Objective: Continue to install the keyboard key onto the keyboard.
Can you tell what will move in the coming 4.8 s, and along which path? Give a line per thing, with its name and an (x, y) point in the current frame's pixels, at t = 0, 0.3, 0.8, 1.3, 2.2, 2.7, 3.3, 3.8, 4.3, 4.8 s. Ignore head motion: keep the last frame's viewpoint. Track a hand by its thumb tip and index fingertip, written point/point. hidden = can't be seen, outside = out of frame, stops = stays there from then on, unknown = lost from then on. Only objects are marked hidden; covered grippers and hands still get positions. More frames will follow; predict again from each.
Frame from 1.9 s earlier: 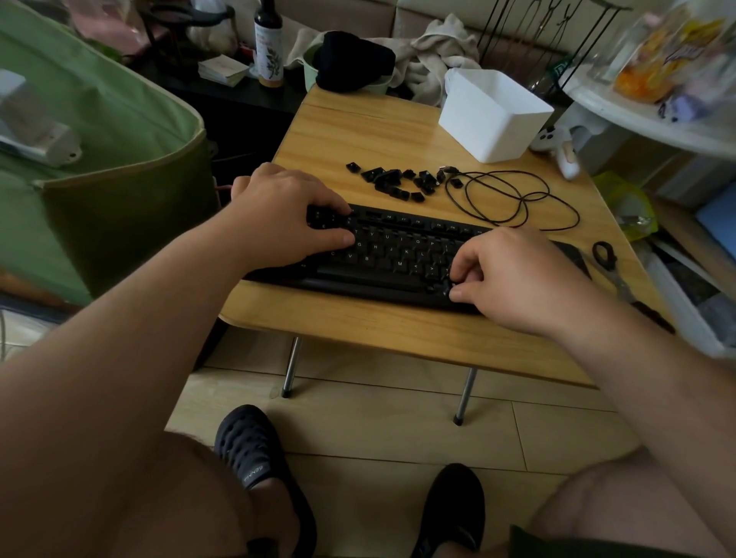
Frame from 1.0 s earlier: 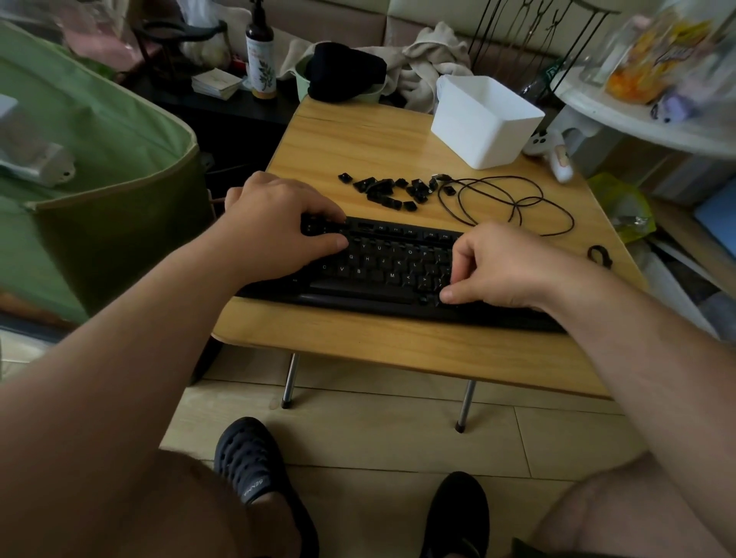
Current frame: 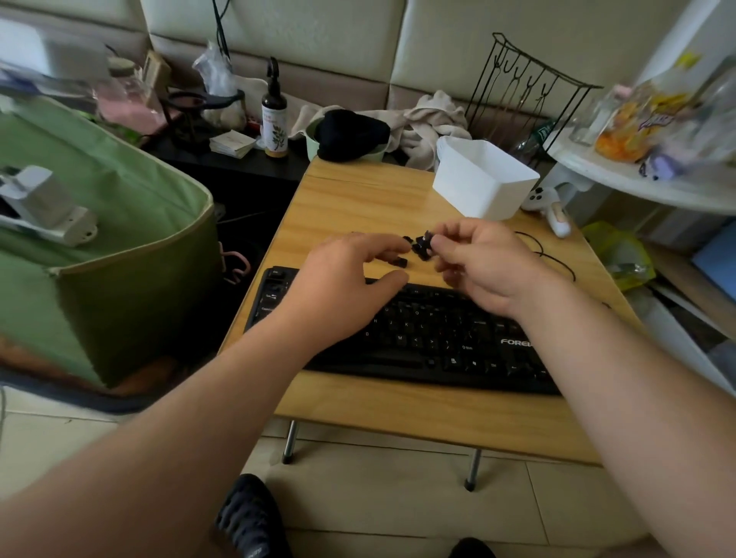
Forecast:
small black keycap: (428, 238) (451, 260) (469, 279) (451, 281) (448, 291) (467, 297) (440, 287) (448, 268) (407, 273) (407, 273)
small black keycap: hidden hidden hidden hidden hidden hidden hidden hidden (393, 249) (411, 222)
left hand: (405, 270)/(411, 243) (443, 279)/(447, 241) (454, 298)/(459, 263) (438, 291)/(451, 255) (434, 293)/(454, 289) (336, 262)/(364, 260) (313, 263)/(341, 261) (379, 287)/(397, 284) (371, 253)/(388, 246) (395, 236)/(401, 219)
right hand: (429, 246)/(429, 240) (448, 262)/(417, 252) (453, 278)/(416, 267) (455, 280)/(440, 268) (449, 295)/(434, 271) (460, 310)/(461, 296) (435, 300)/(440, 286) (442, 275)/(446, 267) (395, 255)/(396, 246) (413, 218)/(409, 219)

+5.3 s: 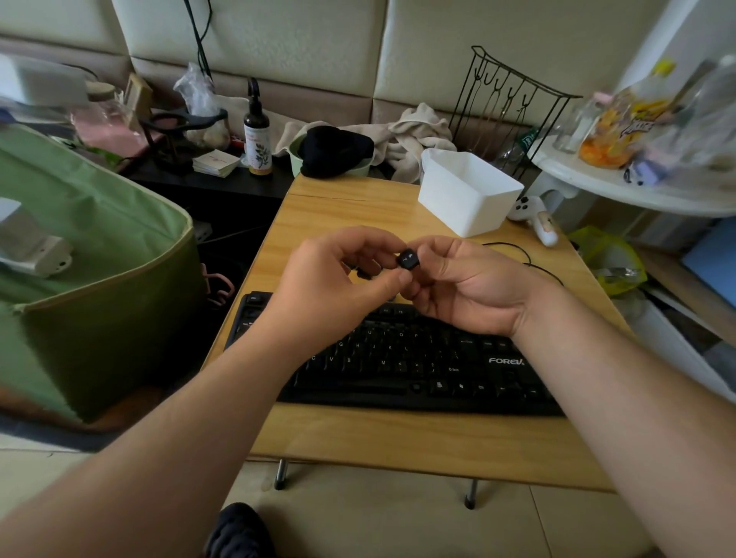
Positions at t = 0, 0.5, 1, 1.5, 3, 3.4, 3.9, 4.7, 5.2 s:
small black keycap: (407, 259) (371, 249) (326, 264) (375, 313) (361, 314) (359, 311) (348, 305) (350, 306) (363, 318)
left hand: (407, 277)/(405, 250) (359, 253)/(357, 234) (317, 257)/(322, 263) (329, 291)/(341, 288) (359, 308)/(358, 306) (346, 296)/(353, 296) (335, 292)/(352, 287) (342, 302)/(353, 296) (343, 300)/(352, 301)
right hand: (419, 257)/(397, 254) (376, 244)/(371, 245) (329, 270)/(316, 259) (376, 321)/(372, 312) (361, 318)/(365, 319) (362, 318)/(358, 320) (386, 312)/(345, 313) (382, 312)/(355, 320) (365, 320)/(365, 321)

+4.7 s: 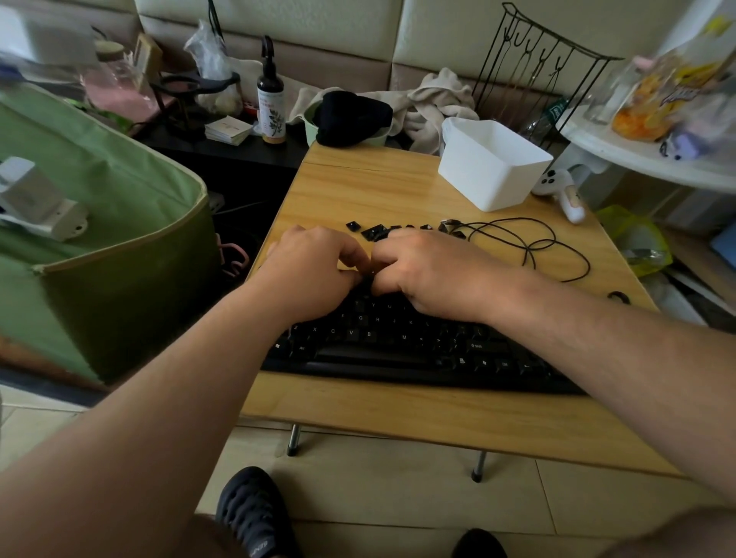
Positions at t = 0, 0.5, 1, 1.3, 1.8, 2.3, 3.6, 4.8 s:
small black keycap: (369, 277) (382, 289) (380, 284) (383, 286) (380, 284) (380, 285) hidden hidden
small black keycap: hidden hidden hidden hidden hidden hidden (406, 230) (399, 244)
left hand: (361, 272)/(373, 267) (363, 271)/(373, 271) (379, 278)/(379, 278) (378, 279)/(383, 276) (381, 279)/(378, 278) (380, 280)/(377, 282) (387, 281)/(370, 276) (394, 256)/(401, 231)
right hand: (402, 284)/(374, 291) (384, 291)/(384, 293) (382, 290)/(375, 284) (387, 290)/(380, 282) (382, 285)/(380, 287) (380, 286)/(382, 291) (408, 235)/(404, 231) (412, 235)/(401, 254)

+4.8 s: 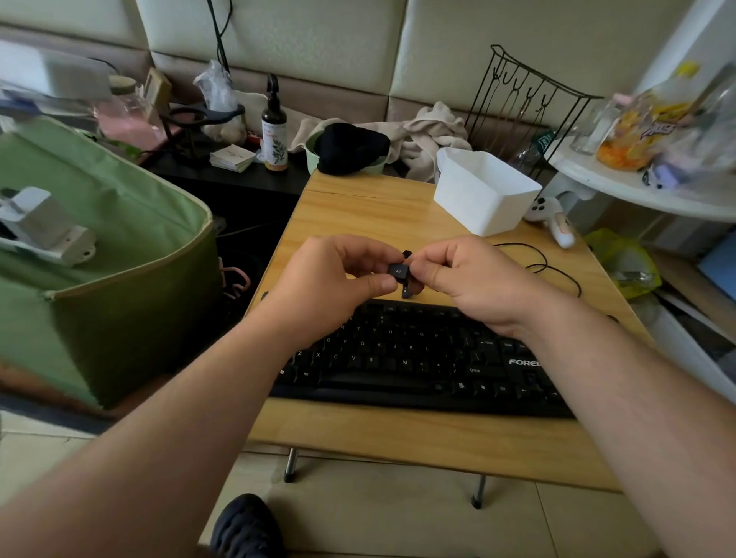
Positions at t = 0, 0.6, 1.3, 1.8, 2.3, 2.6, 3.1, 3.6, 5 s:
small black keycap: (407, 293) (407, 293) (407, 293) (407, 293) (407, 293) (407, 293) (406, 273) (406, 270) (412, 314)
small black keycap: (398, 272) (422, 301) (443, 382) (440, 380) (438, 365) hidden hidden hidden hidden
left hand: (393, 283)/(400, 260) (425, 320)/(414, 295) (427, 361)/(427, 341) (442, 370)/(436, 347) (439, 361)/(434, 345) (386, 294)/(387, 289) (381, 279)/(385, 271) (402, 277)/(401, 266) (413, 310)/(406, 310)
right hand: (410, 263)/(400, 280) (426, 307)/(416, 284) (444, 389)/(437, 371) (439, 385)/(444, 390) (442, 362)/(445, 373) (419, 284)/(420, 290) (403, 270)/(403, 266) (414, 280)/(408, 262) (418, 323)/(409, 321)

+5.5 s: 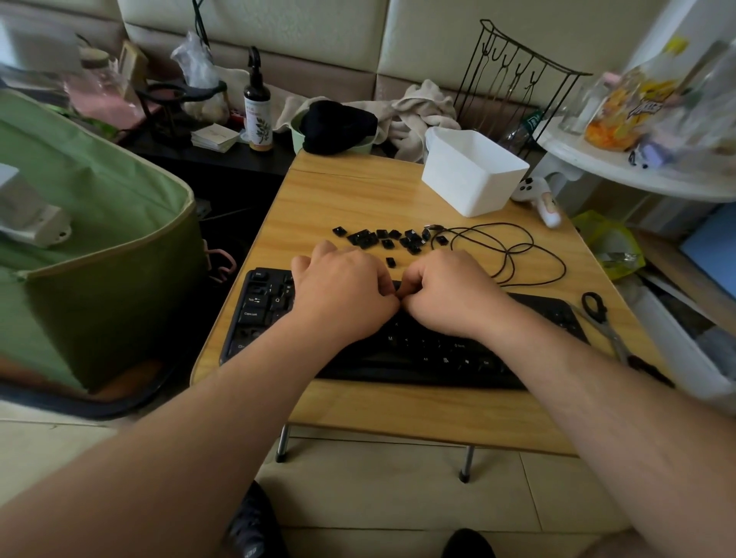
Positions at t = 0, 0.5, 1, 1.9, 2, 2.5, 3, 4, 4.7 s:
small black keycap: (391, 262) (395, 250) (400, 236) (355, 232) (354, 236) (363, 279) (360, 282) hidden hidden
long black keycap: (368, 242) (368, 242) (368, 242) (368, 242) (368, 242) (368, 242) (368, 242) (362, 238) (383, 234)
left hand: (397, 287)/(390, 290) (363, 254)/(357, 256) (401, 245)/(394, 229) (349, 234)/(347, 233) (348, 239)/(347, 236) (349, 258)/(348, 258) (357, 265)/(356, 269) (349, 243)/(349, 247) (390, 250)/(380, 227)
right hand: (413, 301)/(399, 307) (381, 261)/(381, 258) (404, 231)/(390, 233) (359, 235)/(352, 228) (356, 238)/(350, 234) (360, 283)/(360, 281) (362, 284)/(362, 285) (350, 246)/(361, 240) (392, 217)/(383, 224)

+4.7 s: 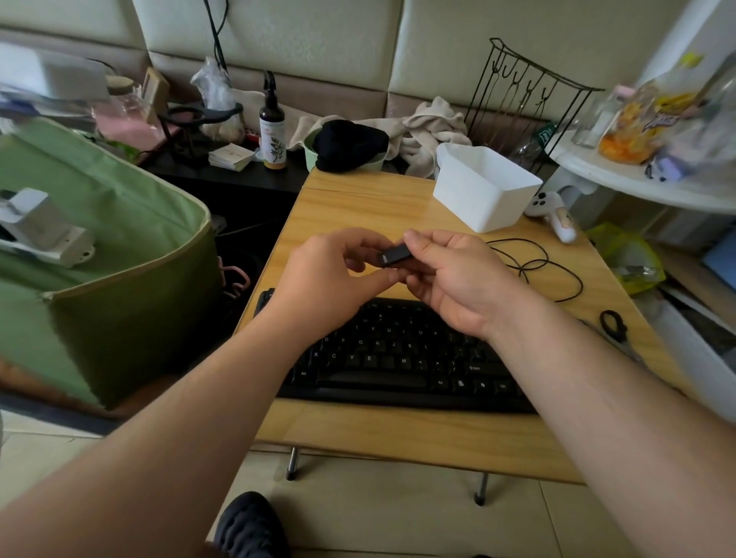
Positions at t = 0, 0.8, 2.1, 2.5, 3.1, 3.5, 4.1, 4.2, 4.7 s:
long black keycap: (396, 254) (463, 267) (618, 384) (617, 381) (625, 393) (623, 392) hidden hidden hidden
left hand: (403, 271)/(393, 248) (455, 269)/(468, 250) (607, 392)/(615, 376) (604, 391)/(612, 375) (613, 398)/(626, 379) (625, 398)/(624, 384) (470, 286)/(476, 274) (423, 269)/(432, 258) (402, 256)/(411, 242)
right hand: (404, 238)/(396, 245) (467, 281)/(460, 249) (620, 401)/(606, 362) (616, 396)/(607, 359) (617, 400)/(602, 375) (612, 402)/(624, 401) (499, 277)/(485, 269) (463, 269)/(454, 262) (434, 267)/(429, 267)

